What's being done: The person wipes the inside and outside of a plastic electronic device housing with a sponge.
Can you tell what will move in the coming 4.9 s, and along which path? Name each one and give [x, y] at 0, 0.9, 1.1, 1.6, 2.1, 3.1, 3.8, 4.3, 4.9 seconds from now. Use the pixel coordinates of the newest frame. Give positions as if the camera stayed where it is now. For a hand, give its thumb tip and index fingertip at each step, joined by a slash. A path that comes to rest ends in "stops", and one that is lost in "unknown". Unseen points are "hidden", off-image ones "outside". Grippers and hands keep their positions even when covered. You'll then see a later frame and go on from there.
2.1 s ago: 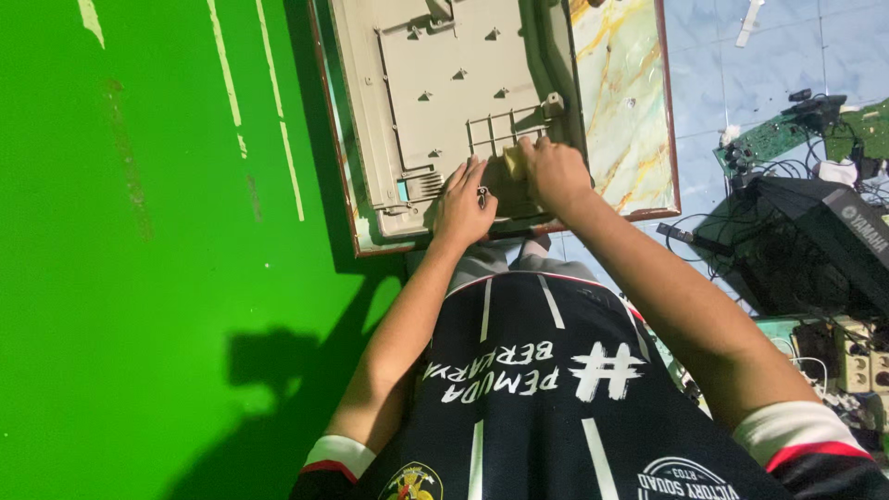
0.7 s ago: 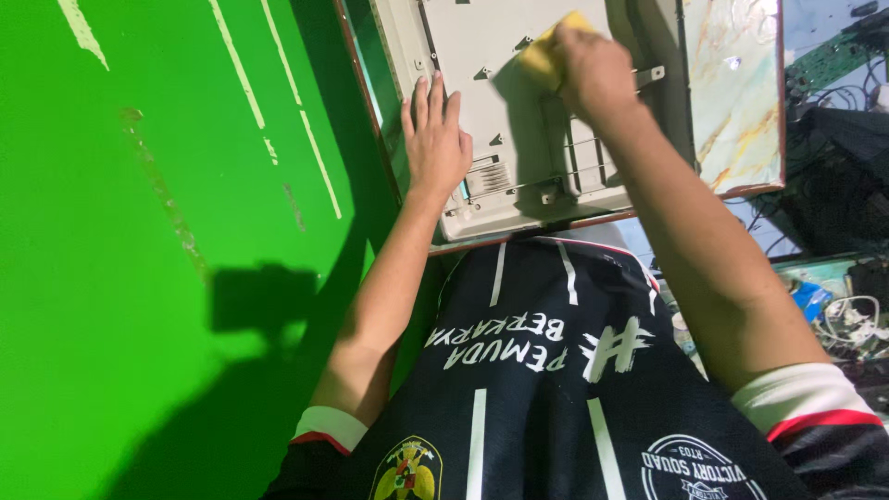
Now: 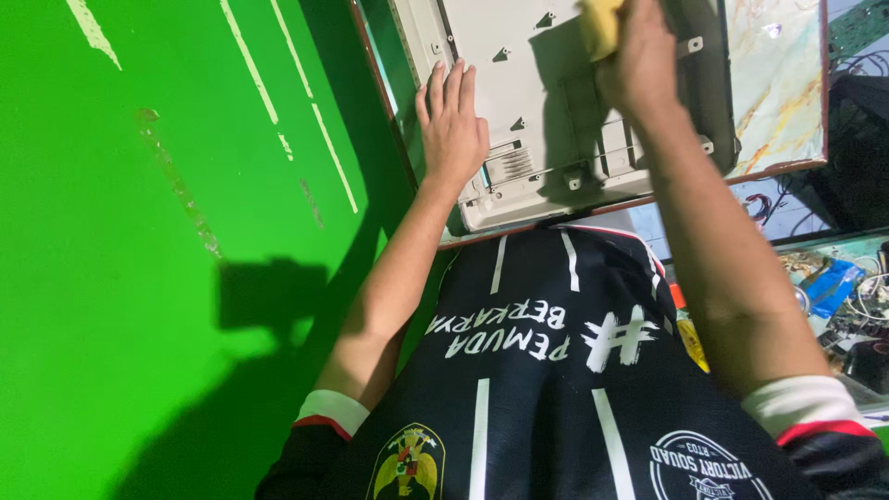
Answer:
yellow sponge: [600, 25] [540, 26] [569, 5] outside outside outside outside [451, 13] [466, 26]
left hand: [476, 121]/[468, 70] [478, 118]/[456, 59] [471, 97]/[456, 37] [471, 71]/[439, 4] [472, 64]/[436, 11] [460, 69]/[444, 19] [459, 72]/[421, 8] [449, 74]/[404, 10] [450, 75]/[404, 12]
right hand: [617, 54]/[628, 13] [544, 54]/[556, 6] [573, 22]/outside [572, 19]/outside outside outside outside [468, 24]/outside [475, 25]/outside

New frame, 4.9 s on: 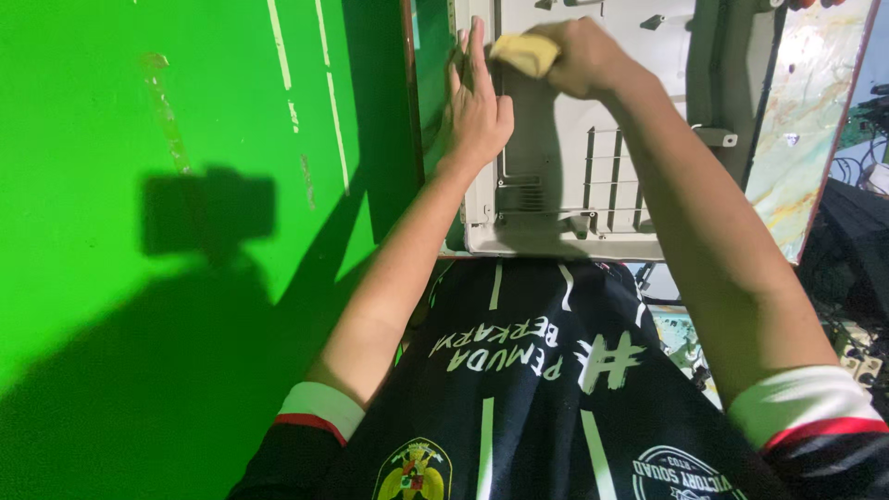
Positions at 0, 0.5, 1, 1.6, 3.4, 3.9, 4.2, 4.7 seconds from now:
yellow sponge: [525, 54] [511, 121] [545, 81] [533, 128] [581, 115] [528, 124] [521, 146] [520, 179]
left hand: [497, 98]/[472, 26] [504, 84]/[467, 25] stops
right hand: [534, 56]/[522, 24] [529, 140]/[525, 115] [544, 114]/[544, 85] [535, 132]/[544, 126] [574, 124]/[587, 128] [542, 145]/[552, 128] [534, 155]/[535, 137] [530, 191]/[533, 162]

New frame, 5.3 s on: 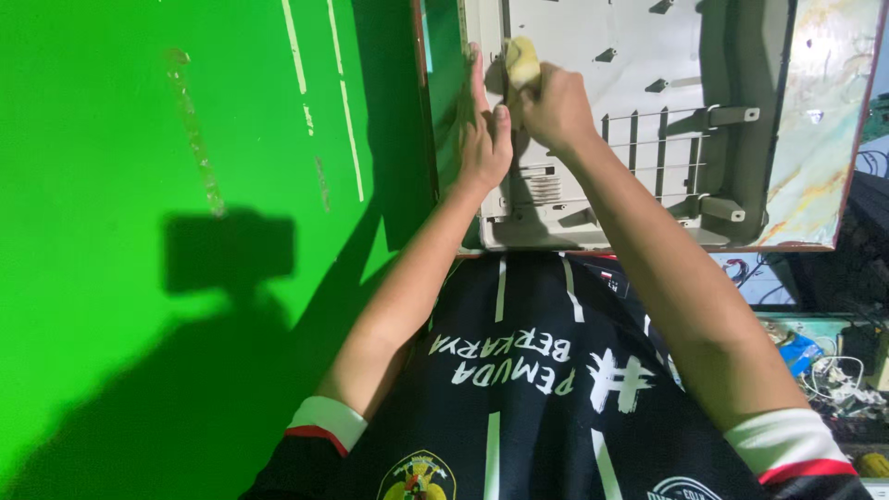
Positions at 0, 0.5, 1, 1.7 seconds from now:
yellow sponge: [521, 67] outside [522, 146] [540, 109]
left hand: [500, 107]/[477, 54] [513, 102]/[488, 52] [506, 106]/[478, 53] [523, 103]/[508, 56]
right hand: [526, 91]/[533, 86] [526, 10]/outside [520, 160]/[539, 166] [572, 131]/[577, 95]

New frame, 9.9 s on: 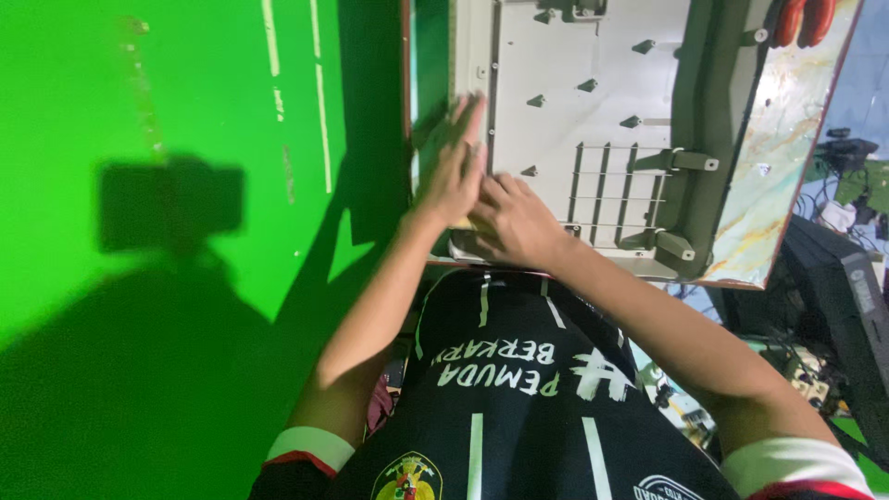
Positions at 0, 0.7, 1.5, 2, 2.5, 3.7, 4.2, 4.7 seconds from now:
yellow sponge: [472, 219] [549, 239] [662, 120] [757, 18] [738, 5] hidden hidden outside
left hand: [478, 140]/[479, 93] [544, 230]/[553, 200] [704, 187]/[722, 135] [759, 29]/outside [739, 4]/outside unknown
right hand: [476, 242]/[472, 206] [559, 261]/[573, 247] [748, 175]/[772, 142] [779, 41]/outside [775, 37]/outside [787, 18]/outside [775, 32]/outside [771, 35]/outside

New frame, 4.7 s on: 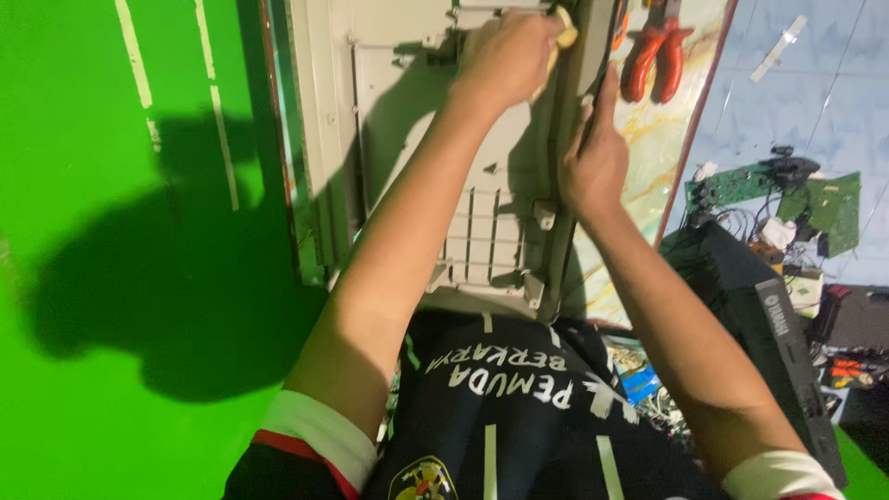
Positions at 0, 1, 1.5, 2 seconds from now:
left hand: [550, 34]/[555, 34] [365, 69]/[340, 16] [363, 69]/[338, 5] [362, 64]/[335, 8]

